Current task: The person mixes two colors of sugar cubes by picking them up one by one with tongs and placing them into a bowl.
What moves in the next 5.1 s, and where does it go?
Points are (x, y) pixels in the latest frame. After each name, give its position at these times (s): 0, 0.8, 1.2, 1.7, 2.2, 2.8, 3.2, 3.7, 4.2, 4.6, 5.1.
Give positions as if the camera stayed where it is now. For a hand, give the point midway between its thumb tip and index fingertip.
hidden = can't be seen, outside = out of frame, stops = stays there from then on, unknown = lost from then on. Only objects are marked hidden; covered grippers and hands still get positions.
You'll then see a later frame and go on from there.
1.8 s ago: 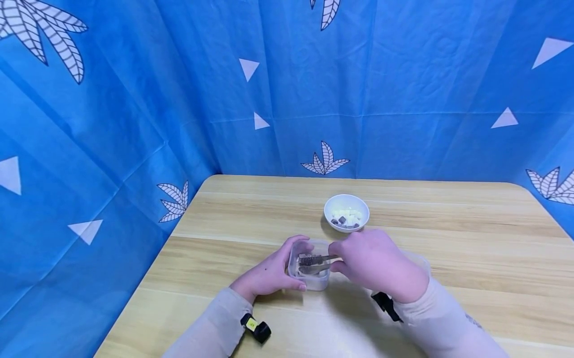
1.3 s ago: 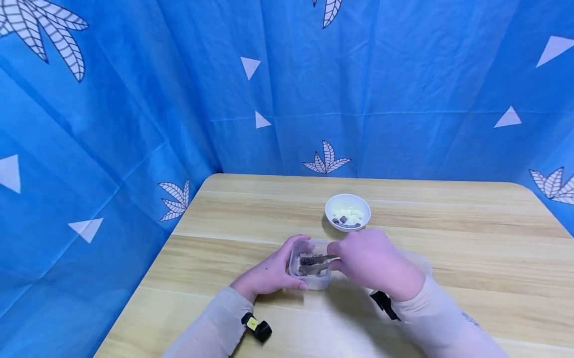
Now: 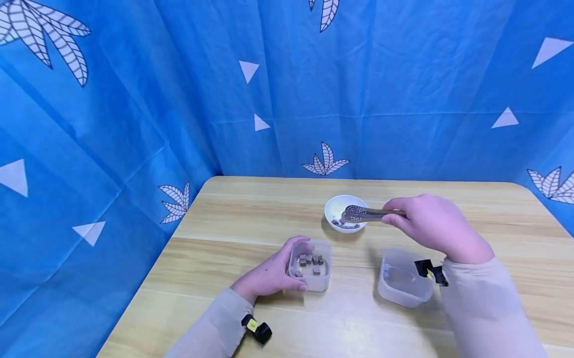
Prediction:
metal tongs: (370, 214) (367, 212) (346, 235) (321, 266) (321, 255) (322, 264) (334, 249) (363, 217) (373, 213) (373, 213) (353, 227)
brown sugar cube: hidden hidden hidden hidden hidden (305, 268) (311, 253) (339, 219) (348, 218) (352, 223) (352, 223)
right hand: (379, 218) (377, 217) (354, 237) (329, 270) (331, 259) (331, 271) (342, 252) (372, 221) (382, 215) (382, 215) (362, 229)

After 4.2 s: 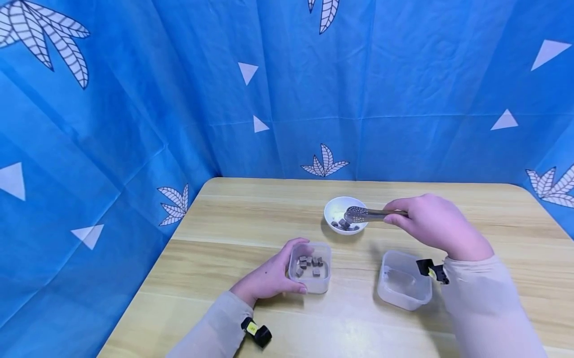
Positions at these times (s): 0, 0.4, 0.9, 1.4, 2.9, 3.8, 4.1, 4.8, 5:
metal tongs: (372, 215) (373, 215) (353, 229) (331, 256) (359, 220) (383, 210) (370, 215) (324, 255) (321, 260)
brown sugar cube: (317, 272) (317, 272) (317, 272) hidden (334, 224) (359, 216) hidden hidden hidden
right hand: (381, 217) (381, 217) (361, 232) (341, 259) (368, 223) (390, 214) (379, 218) (335, 257) (328, 262)

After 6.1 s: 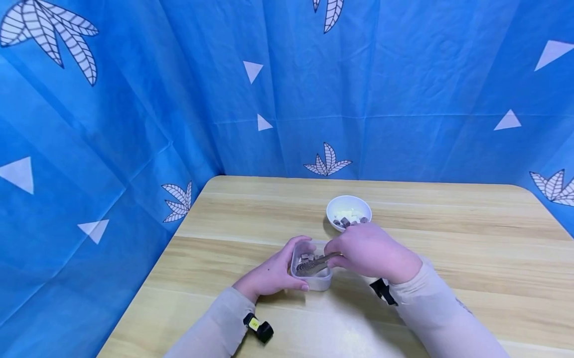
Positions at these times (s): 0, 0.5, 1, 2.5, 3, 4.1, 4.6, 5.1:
metal tongs: (319, 263) (333, 242) (368, 209) (342, 240) (326, 251) (327, 253) (337, 238) (365, 215)
brown sugar cube: (301, 268) (311, 248) (344, 209) (353, 215) stops
brown sugar cube: (311, 258) (311, 258) (311, 258) (311, 258) hidden (311, 257) (315, 241) (341, 216)
right hand: (327, 266) (342, 243) (378, 212) (348, 242) (339, 253) (339, 259) (346, 241) (373, 219)

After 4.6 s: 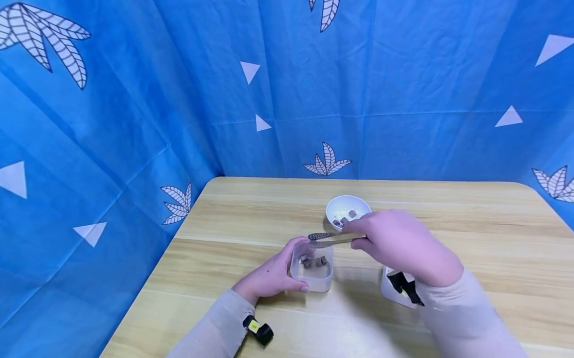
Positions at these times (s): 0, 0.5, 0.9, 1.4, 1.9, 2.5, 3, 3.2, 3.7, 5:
metal tongs: (336, 239) (364, 214) (369, 213) (365, 213) (342, 238) (336, 244) (327, 258) (324, 260) (325, 259) (388, 210)
brown sugar cube: (315, 242) (341, 216) (345, 217) hidden hidden hidden hidden hidden hidden hidden
brown sugar cube: (307, 264) (307, 264) (307, 264) (307, 264) (307, 264) (307, 264) (307, 264) (308, 264) (308, 264) (360, 213)
right hand: (345, 241) (373, 219) (377, 218) (374, 219) (349, 239) (343, 249) (340, 265) (336, 265) (335, 264) (396, 213)

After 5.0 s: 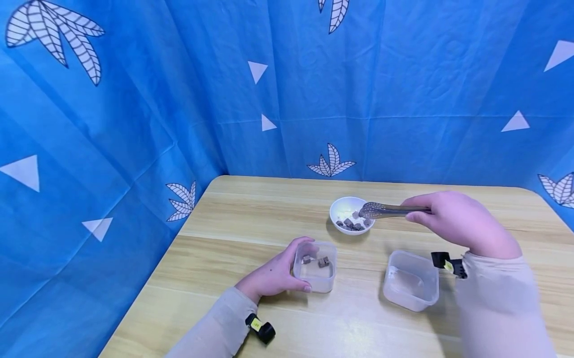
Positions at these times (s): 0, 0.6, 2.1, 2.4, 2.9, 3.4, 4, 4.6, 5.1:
metal tongs: (392, 210) (386, 212) (331, 253) (330, 253) (339, 242) (378, 210) (388, 212) (362, 230) (327, 250)
brown sugar cube: (322, 264) (322, 264) hidden (319, 263) (314, 251) (349, 214) (358, 217) hidden hidden
right hand: (400, 213) (395, 215) (341, 254) (337, 256) (344, 244) (386, 213) (396, 212) (372, 232) (335, 250)

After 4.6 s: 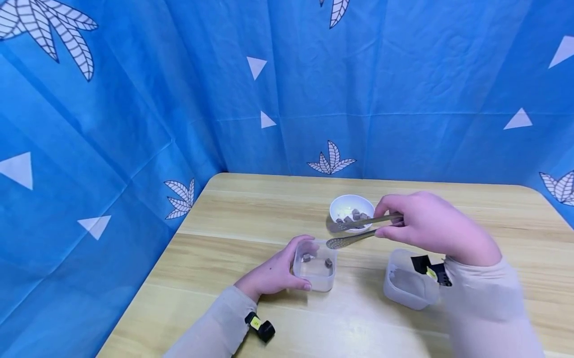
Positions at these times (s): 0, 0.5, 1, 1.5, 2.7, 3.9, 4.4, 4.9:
metal tongs: (363, 229) (328, 248) (323, 254) (333, 237) (387, 207) (352, 230) (327, 249) (326, 252)
brown sugar cube: (328, 264) (325, 262) (322, 261) (314, 249) (358, 215) hidden hidden hidden
right hand: (373, 230) (336, 248) (329, 244) (341, 236) (397, 207) (362, 230) (331, 254) (331, 254)

